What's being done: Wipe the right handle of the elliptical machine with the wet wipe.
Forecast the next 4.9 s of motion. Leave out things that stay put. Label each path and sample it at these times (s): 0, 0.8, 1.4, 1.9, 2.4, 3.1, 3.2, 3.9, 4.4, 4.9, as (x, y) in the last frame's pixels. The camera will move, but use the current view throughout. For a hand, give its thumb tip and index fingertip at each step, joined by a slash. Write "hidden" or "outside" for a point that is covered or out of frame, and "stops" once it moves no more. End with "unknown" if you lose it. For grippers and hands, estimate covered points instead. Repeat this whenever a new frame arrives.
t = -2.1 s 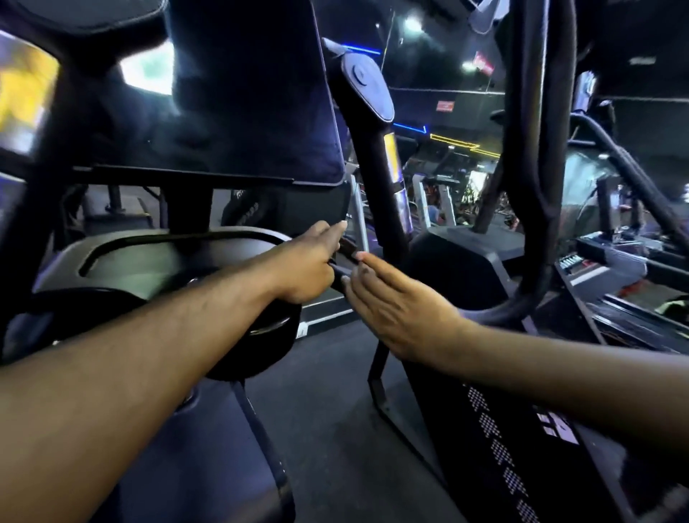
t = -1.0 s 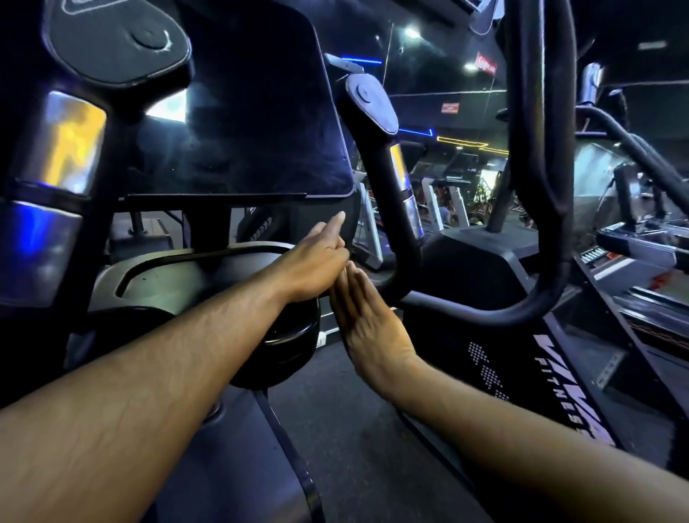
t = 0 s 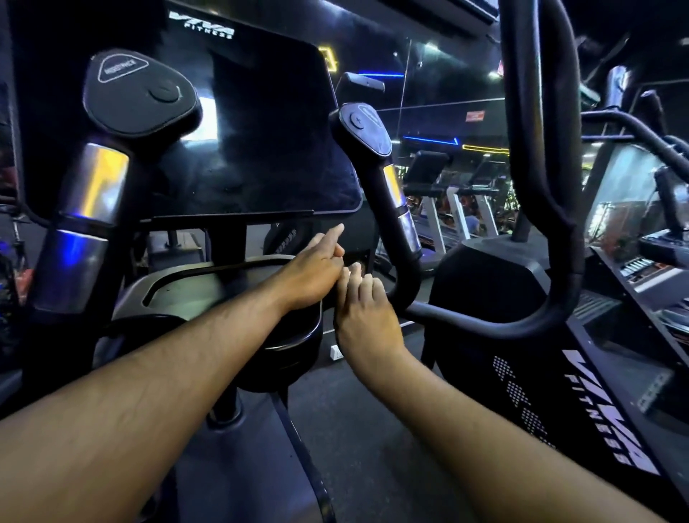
white wet wipe: hidden hidden hidden hidden (400, 269) (374, 287) (379, 289) (391, 308) (456, 334) outside
left hand: (334, 255)/(343, 223) (342, 252)/(344, 226) (351, 245)/(347, 223) (349, 249)/(350, 227) (353, 249)/(353, 238) (356, 246)/(354, 235) (356, 245)/(354, 234) (356, 250)/(354, 229) (359, 280)/(373, 270) outside
right hand: (340, 301)/(348, 258) (345, 301)/(345, 260) (392, 310)/(399, 273) (368, 316)/(358, 315) (382, 260)/(427, 247) (420, 312)/(383, 280) (426, 309)/(391, 291) (405, 292)/(411, 299) (465, 319)/(443, 305) outside

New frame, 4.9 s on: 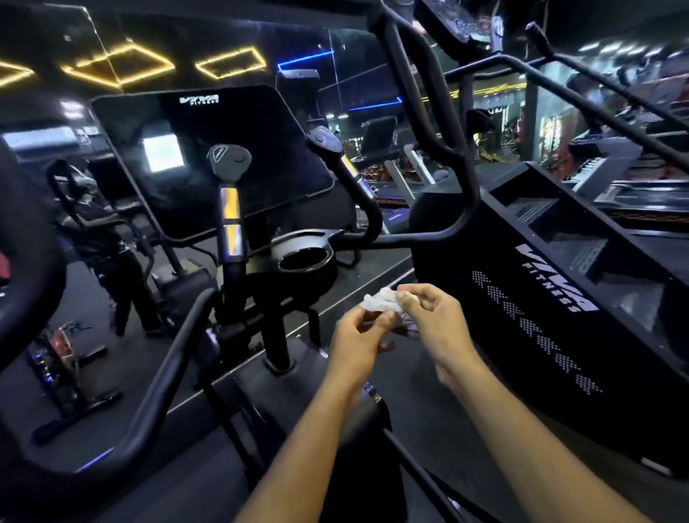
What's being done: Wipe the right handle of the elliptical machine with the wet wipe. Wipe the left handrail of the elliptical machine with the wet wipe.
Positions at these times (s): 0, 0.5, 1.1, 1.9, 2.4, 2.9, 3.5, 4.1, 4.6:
white wet wipe: (386, 305) (327, 459) outside hidden hidden hidden outside outside (571, 177)
left hand: (391, 313)/(396, 309) (304, 471)/(322, 449) outside unknown
right hand: (398, 295)/(394, 292) (343, 429)/(334, 434) outside unknown

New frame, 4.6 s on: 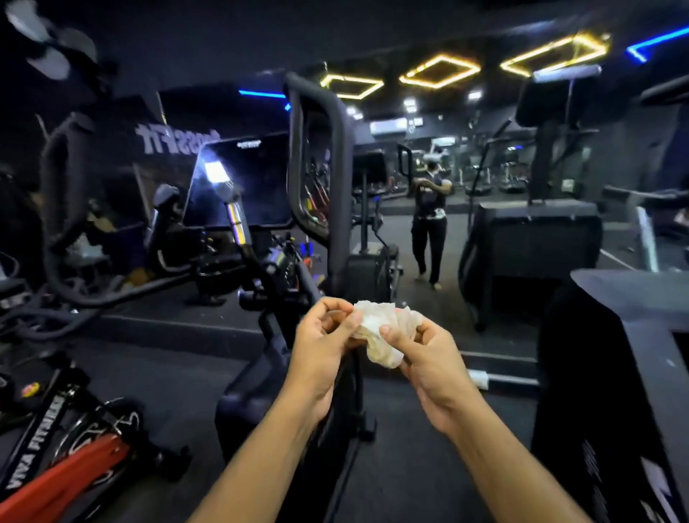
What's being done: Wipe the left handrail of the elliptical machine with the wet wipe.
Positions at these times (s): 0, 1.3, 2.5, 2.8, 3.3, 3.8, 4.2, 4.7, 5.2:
white wet wipe: (384, 331) (286, 49) (289, 89) (284, 72) (288, 81) (291, 91) (293, 78) stops
left hand: (359, 315)/(355, 315) (317, 134)/(311, 128) (317, 132)/(310, 127) stops
right hand: (383, 328)/(380, 319) (298, 55)/(290, 49) (285, 93)/(287, 98) (284, 80)/(296, 90) (291, 82)/(285, 77) (298, 100)/(292, 78) (306, 93)/(306, 91) (301, 92)/(302, 88) (311, 108)/(291, 73)

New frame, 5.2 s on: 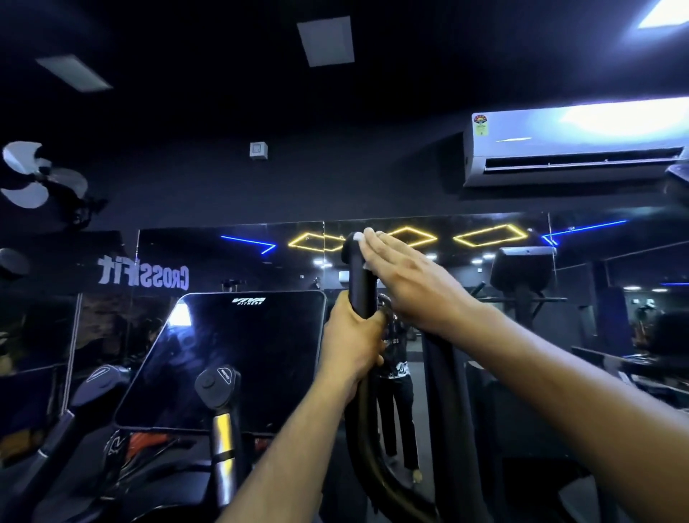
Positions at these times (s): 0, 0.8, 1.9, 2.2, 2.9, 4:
white wet wipe: (358, 237) (375, 245) (400, 276) (392, 257) (410, 295) (389, 257)
left hand: (384, 306)/(378, 299) (386, 307)/(374, 297) (366, 281)/(377, 298) stops
right hand: (386, 276)/(364, 231) (402, 278)/(380, 241) (416, 338)/(400, 278) (397, 325)/(388, 266) (431, 357)/(411, 315) (406, 269)/(390, 247)

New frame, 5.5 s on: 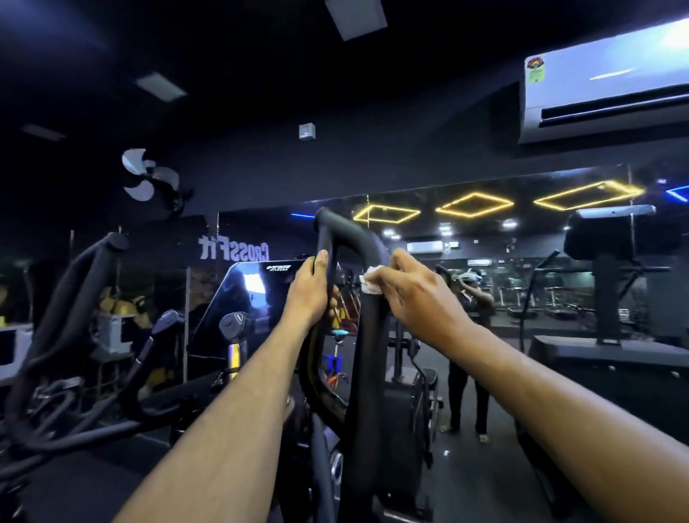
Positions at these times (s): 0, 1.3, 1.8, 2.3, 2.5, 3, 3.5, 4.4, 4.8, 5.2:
white wet wipe: (371, 280) (381, 285) (363, 293) (371, 307) (351, 325) (362, 328) (357, 307) (349, 329) (346, 330) (338, 341)
right hand: (381, 283)/(369, 277) (393, 288)/(379, 282) (372, 300)/(361, 296) (394, 309)/(375, 308) (366, 330)/(361, 332) (381, 329)/(366, 327) (372, 320)/(365, 315) (368, 332)/(351, 332) (362, 333)/(343, 331) (345, 343)/(321, 301)

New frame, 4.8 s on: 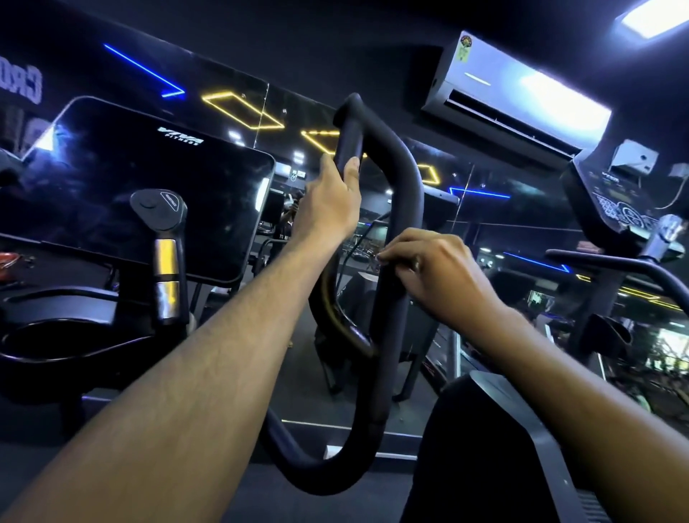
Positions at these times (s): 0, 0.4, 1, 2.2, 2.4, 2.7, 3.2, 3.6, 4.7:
white wet wipe: (381, 259) (381, 270) (378, 324) (374, 341) (373, 344) (406, 277) (347, 115) (349, 147) (357, 165)
left hand: (349, 155)/(337, 167) (350, 155)/(339, 167) (349, 157)/(341, 171) (351, 154)/(340, 170) (352, 155)/(339, 168) (350, 155)/(347, 180) (326, 173)/(342, 199) (326, 176)/(336, 199) (325, 176)/(333, 197)
right hand: (402, 266)/(379, 259) (387, 274)/(370, 221) (382, 339)/(364, 281) (374, 346)/(369, 342) (377, 361)/(373, 350) (410, 292)/(405, 267) (358, 136)/(351, 132) (362, 167)/(350, 152) (362, 179)/(353, 164)

